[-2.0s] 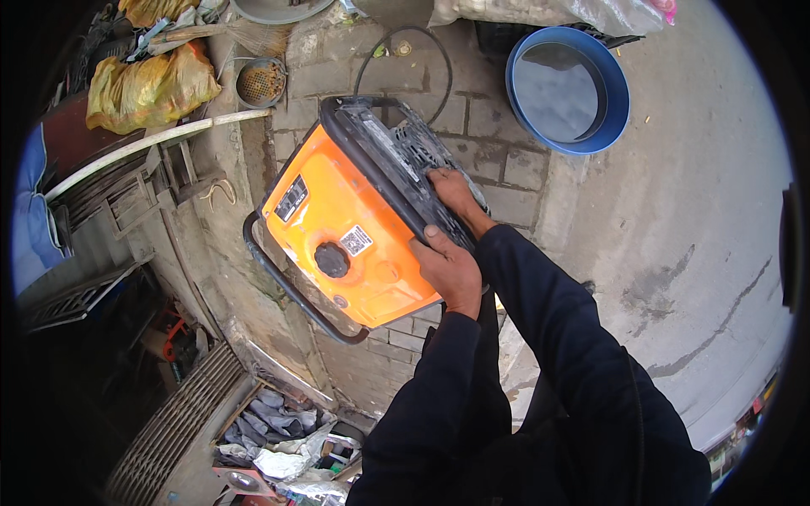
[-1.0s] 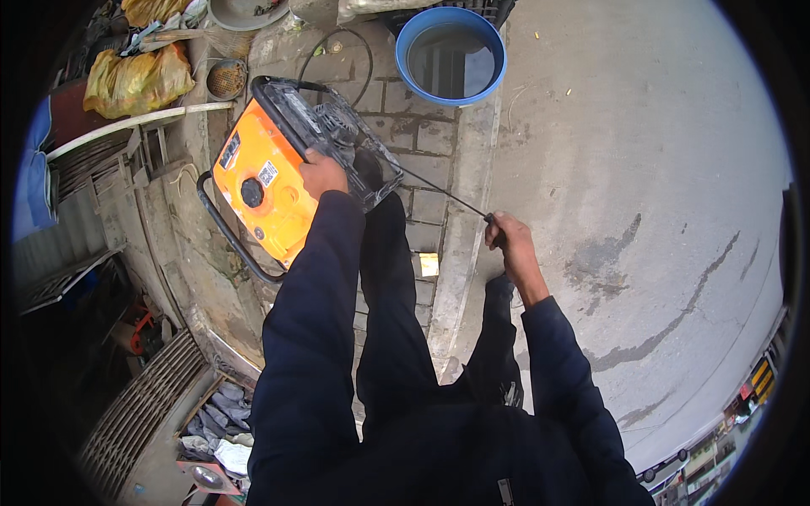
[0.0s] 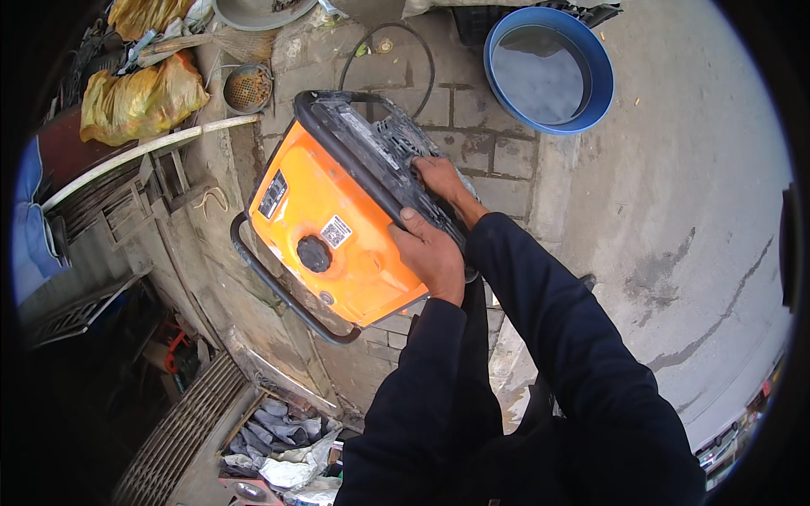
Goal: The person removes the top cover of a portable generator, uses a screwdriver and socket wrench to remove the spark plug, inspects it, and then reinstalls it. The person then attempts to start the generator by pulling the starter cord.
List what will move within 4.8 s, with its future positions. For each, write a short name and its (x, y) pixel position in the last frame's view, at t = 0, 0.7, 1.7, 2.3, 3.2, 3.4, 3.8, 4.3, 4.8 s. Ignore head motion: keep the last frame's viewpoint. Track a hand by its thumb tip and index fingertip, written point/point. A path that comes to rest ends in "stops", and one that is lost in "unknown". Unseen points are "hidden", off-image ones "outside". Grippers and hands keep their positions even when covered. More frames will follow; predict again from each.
black starter cord handle: (421, 171) (713, 447) hidden hidden hidden hidden hidden hidden hidden
left hand: (407, 210)/(410, 219) (378, 182)/(384, 194) (403, 200)/(406, 217) (384, 188)/(405, 203) (438, 289)/(435, 283) (434, 281)/(424, 274) (423, 273)/(419, 266) (394, 279)/(386, 270) (386, 252)/(379, 241)
right hand: (415, 161)/(413, 169) (721, 424)/(713, 435) (510, 205)/(500, 206) (539, 299)/(538, 298) (485, 257)/(489, 253) (481, 256)/(486, 252) (439, 274)/(446, 266) (397, 256)/(399, 246) (379, 259)/(368, 241)

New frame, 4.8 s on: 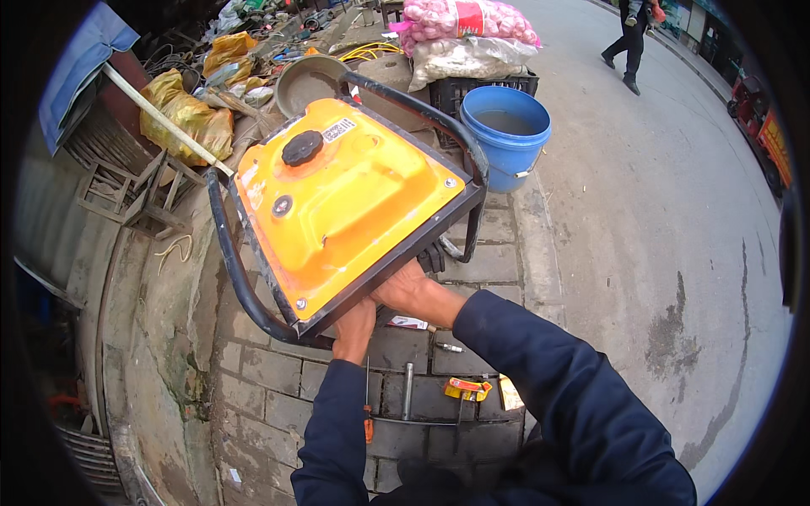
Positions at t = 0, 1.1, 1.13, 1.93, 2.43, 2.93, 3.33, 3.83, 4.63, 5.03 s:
silver tubular socket wrench: (408, 391) (408, 391) (408, 391) (408, 391) (407, 385) (393, 359) (419, 298) (411, 288) (399, 272) (396, 270)
left hand: (361, 281)/(354, 267) (375, 304)/(366, 284) (377, 312)/(370, 291) (405, 393)/(395, 391) (413, 396)/(399, 393) (380, 355)/(381, 360) (378, 306)/(382, 309) (351, 297)/(351, 291) (361, 287)/(355, 273) (372, 277)/(368, 263)
right hand: (351, 276)/(344, 247) (414, 310)/(396, 289) (415, 306)/(399, 285) (461, 339)/(460, 337) (456, 345)/(455, 342) (400, 396)/(405, 369) (426, 291)/(427, 293) (404, 264)/(407, 273) (380, 281)/(387, 267) (381, 280)/(385, 254)

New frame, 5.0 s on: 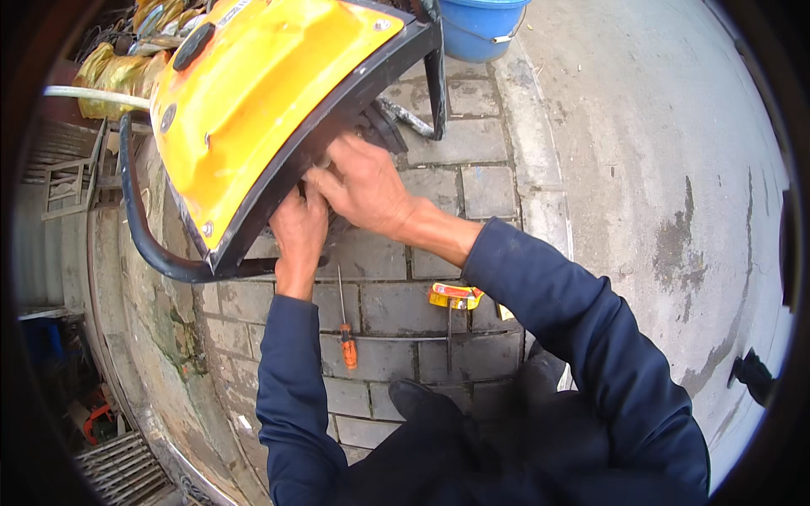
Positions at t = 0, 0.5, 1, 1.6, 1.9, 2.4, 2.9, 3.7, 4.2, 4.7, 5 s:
orange-handled screwdriver: (346, 330) (346, 330) (350, 329) (368, 321) (336, 304) (333, 296) (312, 264) (411, 206) (400, 337) (369, 348) (366, 348)
left hand: (313, 174)/(305, 157) (325, 165)/(309, 152) (323, 157)/(309, 148) (375, 345)/(390, 326) (336, 320)/(355, 310) (334, 312)/(349, 299) (317, 280)/(320, 270) (438, 188)/(443, 203) (423, 336)/(421, 350) (391, 345)/(392, 356) (387, 343)/(389, 355)
right hand: (313, 175)/(311, 140) (355, 225)/(363, 219) (342, 318)/(353, 310) (358, 296)/(375, 302) (326, 239)/(333, 249) (341, 156)/(328, 157) (324, 161)/(335, 176) (324, 174)/(353, 172) (312, 176)/(327, 166) (312, 154)/(325, 145) (301, 162)/(320, 155)

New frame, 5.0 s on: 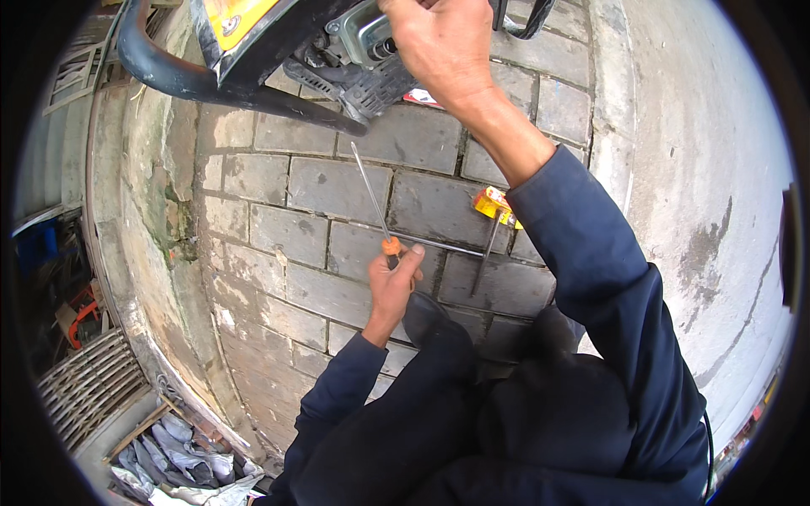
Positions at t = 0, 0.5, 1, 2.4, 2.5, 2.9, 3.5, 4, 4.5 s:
orange-handled screwdriver: (391, 245) (389, 241) (393, 237) (401, 238) (403, 237) (406, 234) (407, 234) (410, 234) (401, 233)
left hand: (416, 245)/(413, 260) (416, 243)/(410, 253) (419, 240)/(414, 252) (426, 241)/(422, 252) (428, 239)/(424, 253) (431, 239)/(427, 253) (432, 238)/(427, 253) (434, 239)/(428, 252) (425, 235)/(418, 241)

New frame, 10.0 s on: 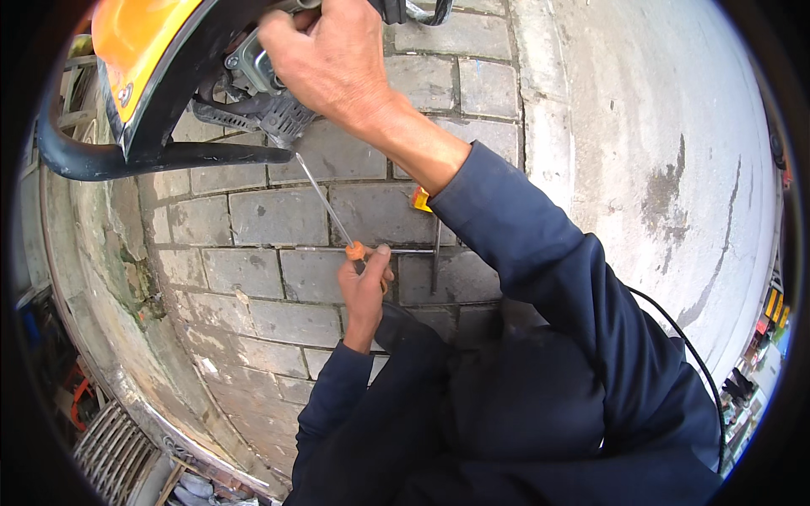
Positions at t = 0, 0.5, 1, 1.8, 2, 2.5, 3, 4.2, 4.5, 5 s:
silver tubular socket wrench: (304, 5) hidden hidden (307, 1) outside (318, 5) (335, 30) (352, 214) stops
orange-handled screwdriver: (354, 250) (359, 251) (360, 251) (360, 248) (362, 248) (360, 250) (350, 252) (327, 238) stops
left hand: (381, 247)/(381, 256) (385, 248)/(386, 257) (388, 251)/(382, 256) (387, 246)/(388, 258) (388, 247)/(386, 255) (388, 251)/(383, 255) (375, 250)/(373, 257) (340, 249)/(326, 249) stops
right hand: (283, 0)/outside outside outside outside outside outside (408, 1)/(394, 18) (283, 70)/(275, 40) (290, 47)/(298, 33) (267, 36)/(277, 24)

